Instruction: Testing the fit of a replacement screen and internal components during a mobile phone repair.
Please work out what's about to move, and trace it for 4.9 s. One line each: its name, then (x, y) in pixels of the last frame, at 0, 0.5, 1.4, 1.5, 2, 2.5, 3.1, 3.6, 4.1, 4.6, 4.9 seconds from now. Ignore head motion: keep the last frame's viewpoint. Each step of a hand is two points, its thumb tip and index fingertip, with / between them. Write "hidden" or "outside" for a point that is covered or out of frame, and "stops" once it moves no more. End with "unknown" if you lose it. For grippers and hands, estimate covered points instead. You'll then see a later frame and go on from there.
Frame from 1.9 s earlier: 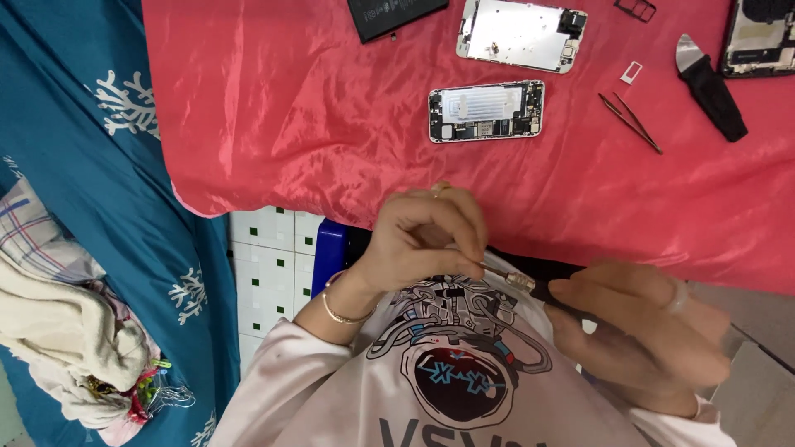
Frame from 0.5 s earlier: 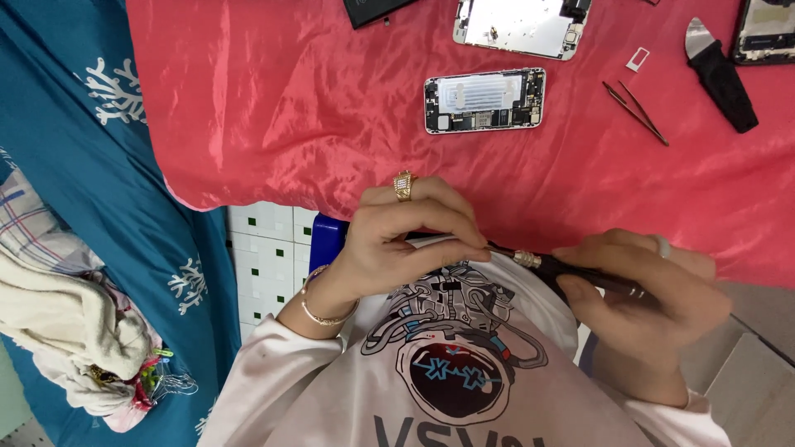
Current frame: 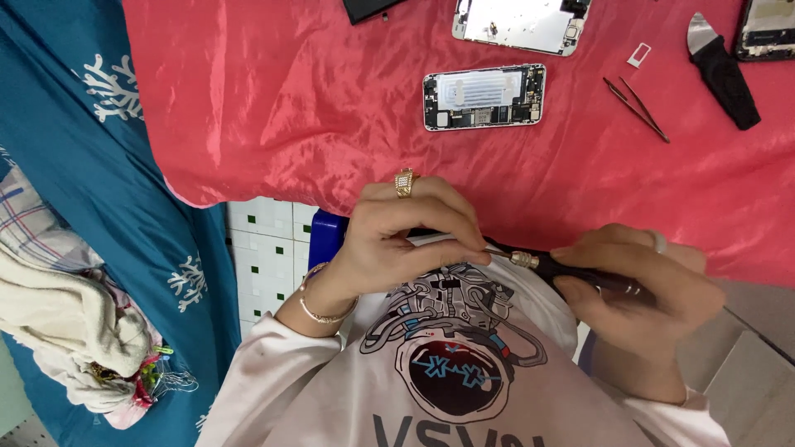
black precision screwdriver: (570, 271) (572, 284) (569, 274) (568, 274) (569, 275) (557, 260) (538, 244) (532, 237) (524, 180) (460, 153) (454, 149)
left hand: (478, 262)/(475, 249) (478, 282)/(475, 268) (479, 279)/(479, 260) (477, 277)/(476, 261) (477, 271)/(476, 257) (473, 257)/(474, 245) (459, 249)/(458, 233) (459, 248)/(456, 227) (395, 175)/(388, 181) (417, 155)/(392, 132) (413, 154)/(390, 133)
right hand: (555, 288)/(570, 253) (560, 298)/(572, 261) (566, 282)/(568, 253) (567, 281)/(568, 253) (556, 297)/(574, 254) (559, 267)/(563, 240) (542, 254)/(546, 232) (550, 241)/(538, 225) (507, 191)/(510, 166) (451, 159)/(448, 137) (450, 157)/(447, 136)

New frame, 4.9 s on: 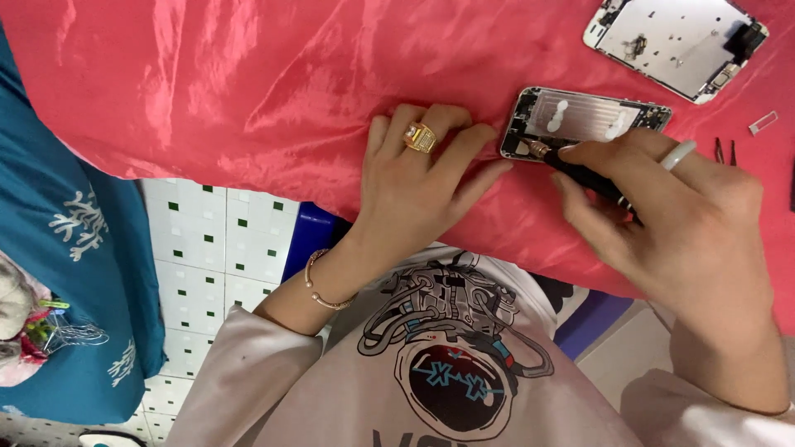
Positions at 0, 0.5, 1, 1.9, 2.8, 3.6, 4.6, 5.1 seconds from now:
black precision screwdriver: (579, 173) (576, 171) (597, 178) (673, 265) (703, 306) (717, 349) (689, 266) (585, 181)
left hand: (504, 158)/(488, 128) (504, 156)/(489, 127) (499, 160)/(493, 126) (546, 229)/(562, 220) (590, 271)/(613, 260) (608, 306)/(637, 308) (530, 219)/(552, 184) (490, 152)/(492, 88)
right hand: (567, 180)/(575, 154) (571, 177)/(573, 153) (590, 188)/(591, 157) (634, 271)/(671, 237) (649, 305)/(703, 284) (668, 333)/(720, 327) (664, 269)/(702, 252) (566, 190)/(574, 153)

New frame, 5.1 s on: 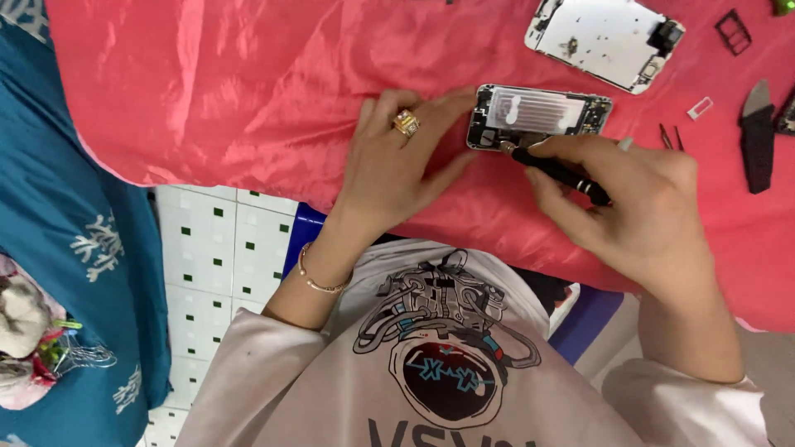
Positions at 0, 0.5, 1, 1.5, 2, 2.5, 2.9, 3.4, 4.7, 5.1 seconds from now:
black precision screwdriver: (553, 169) (541, 150) (527, 147) (506, 145) (498, 139) (493, 143) (496, 143) (493, 140) (491, 143) (615, 236)
right hand: (538, 178)/(541, 145) (528, 154)/(530, 129) (521, 162)/(520, 130) (500, 154)/(523, 132) (493, 153)/(500, 120) (499, 158)/(499, 118) (515, 147)/(500, 102) (488, 144)/(512, 113) (512, 143)/(511, 124) (600, 250)/(615, 218)

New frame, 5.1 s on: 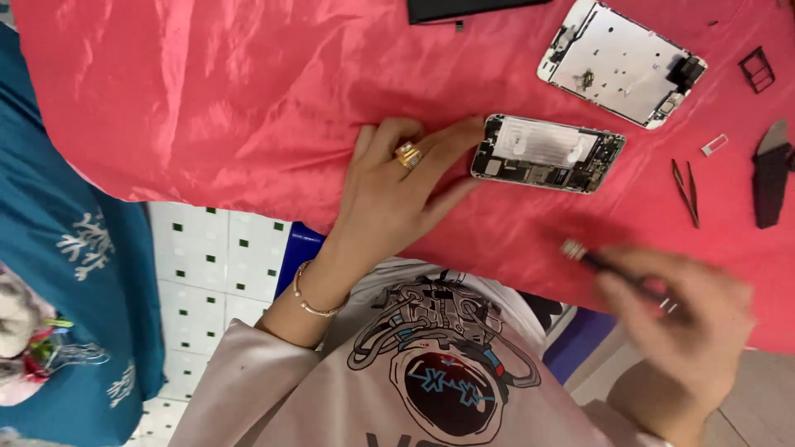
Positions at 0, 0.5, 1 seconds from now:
right hand: (602, 286)/(618, 256) (569, 411)/(579, 397) (601, 385)/(601, 385)

